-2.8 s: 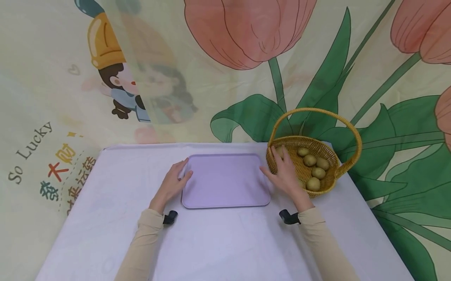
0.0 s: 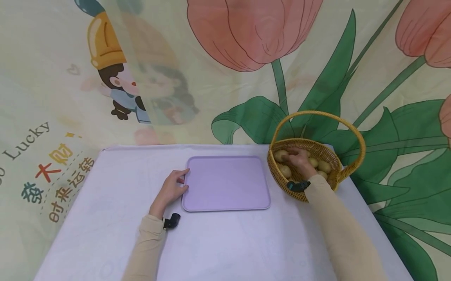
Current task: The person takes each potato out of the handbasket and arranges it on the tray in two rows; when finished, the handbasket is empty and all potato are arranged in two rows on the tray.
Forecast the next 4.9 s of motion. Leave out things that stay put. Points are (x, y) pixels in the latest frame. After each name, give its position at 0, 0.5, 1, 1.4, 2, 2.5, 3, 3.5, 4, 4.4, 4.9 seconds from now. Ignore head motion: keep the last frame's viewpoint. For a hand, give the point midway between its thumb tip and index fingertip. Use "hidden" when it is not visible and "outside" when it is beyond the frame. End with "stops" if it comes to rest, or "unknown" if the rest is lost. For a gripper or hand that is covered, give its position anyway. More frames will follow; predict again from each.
yellow-brown potato: (281, 156) (285, 156) (286, 153) (282, 160) (286, 160) (286, 160) (286, 156) (283, 154) (275, 155) (259, 156) (242, 160)
right hand: (285, 153) (289, 153) (289, 150) (288, 155) (288, 156) (288, 156) (288, 154) (287, 152) (278, 152) (261, 154) (243, 158)

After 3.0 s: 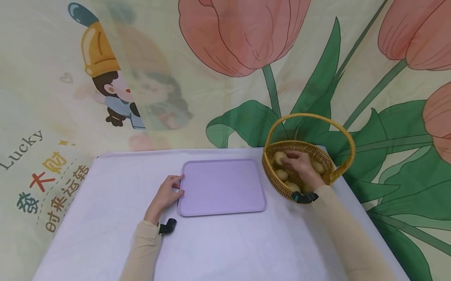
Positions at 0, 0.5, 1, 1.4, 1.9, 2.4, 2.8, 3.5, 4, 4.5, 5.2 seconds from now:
yellow-brown potato: (280, 158) (277, 156) (269, 157) (254, 159) (237, 163) (216, 167) (207, 170) (200, 173) stops
right hand: (282, 156) (281, 154) (272, 154) (256, 157) (239, 161) (216, 166) (206, 168) (199, 170) (208, 164) (237, 156) (277, 156)

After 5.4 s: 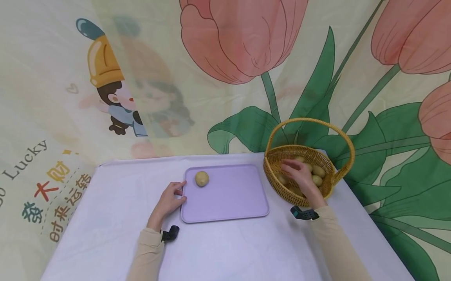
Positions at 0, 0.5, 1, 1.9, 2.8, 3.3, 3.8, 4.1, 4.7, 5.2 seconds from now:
yellow-brown potato: (283, 179) (283, 179) (283, 179) (283, 178) (279, 168) (262, 170) (232, 180) (222, 182) (215, 183) (214, 180)
right hand: (283, 163) (287, 168) (283, 174) (281, 175) (280, 165) (261, 167) (231, 177) (221, 180) (212, 182) (212, 179)

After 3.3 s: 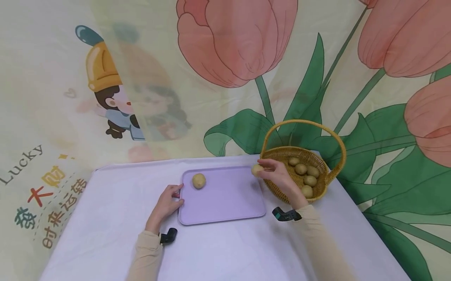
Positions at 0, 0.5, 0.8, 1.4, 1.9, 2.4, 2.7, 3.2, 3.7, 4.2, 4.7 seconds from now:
yellow-brown potato: (258, 171) (229, 181) (219, 184) (212, 185) (211, 183) stops
right hand: (257, 168) (228, 178) (218, 182) (209, 184) (209, 181) (211, 179) (217, 174) (247, 164) (277, 171) (285, 182) (286, 187)

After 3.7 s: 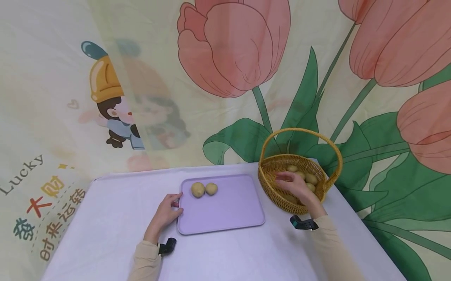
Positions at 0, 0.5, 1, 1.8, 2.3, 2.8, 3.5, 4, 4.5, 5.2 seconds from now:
yellow-brown potato: (290, 199) (290, 199) (288, 197) (275, 181) (241, 184) (224, 188) stops
right hand: (275, 179) (284, 190) (285, 195) (273, 178) (239, 181) (223, 185) (222, 184) (227, 181) (245, 167) (291, 163)

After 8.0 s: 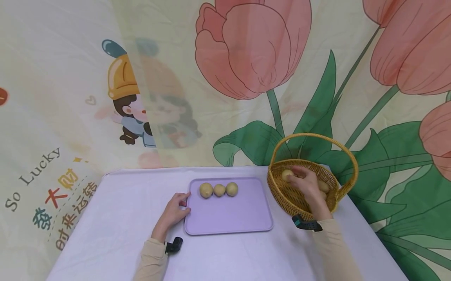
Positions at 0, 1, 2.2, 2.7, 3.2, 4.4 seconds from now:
yellow-brown potato: (288, 176) (258, 178) (244, 190) stops
right hand: (289, 172) (258, 176) (243, 188) (243, 188) (243, 187) (269, 174)

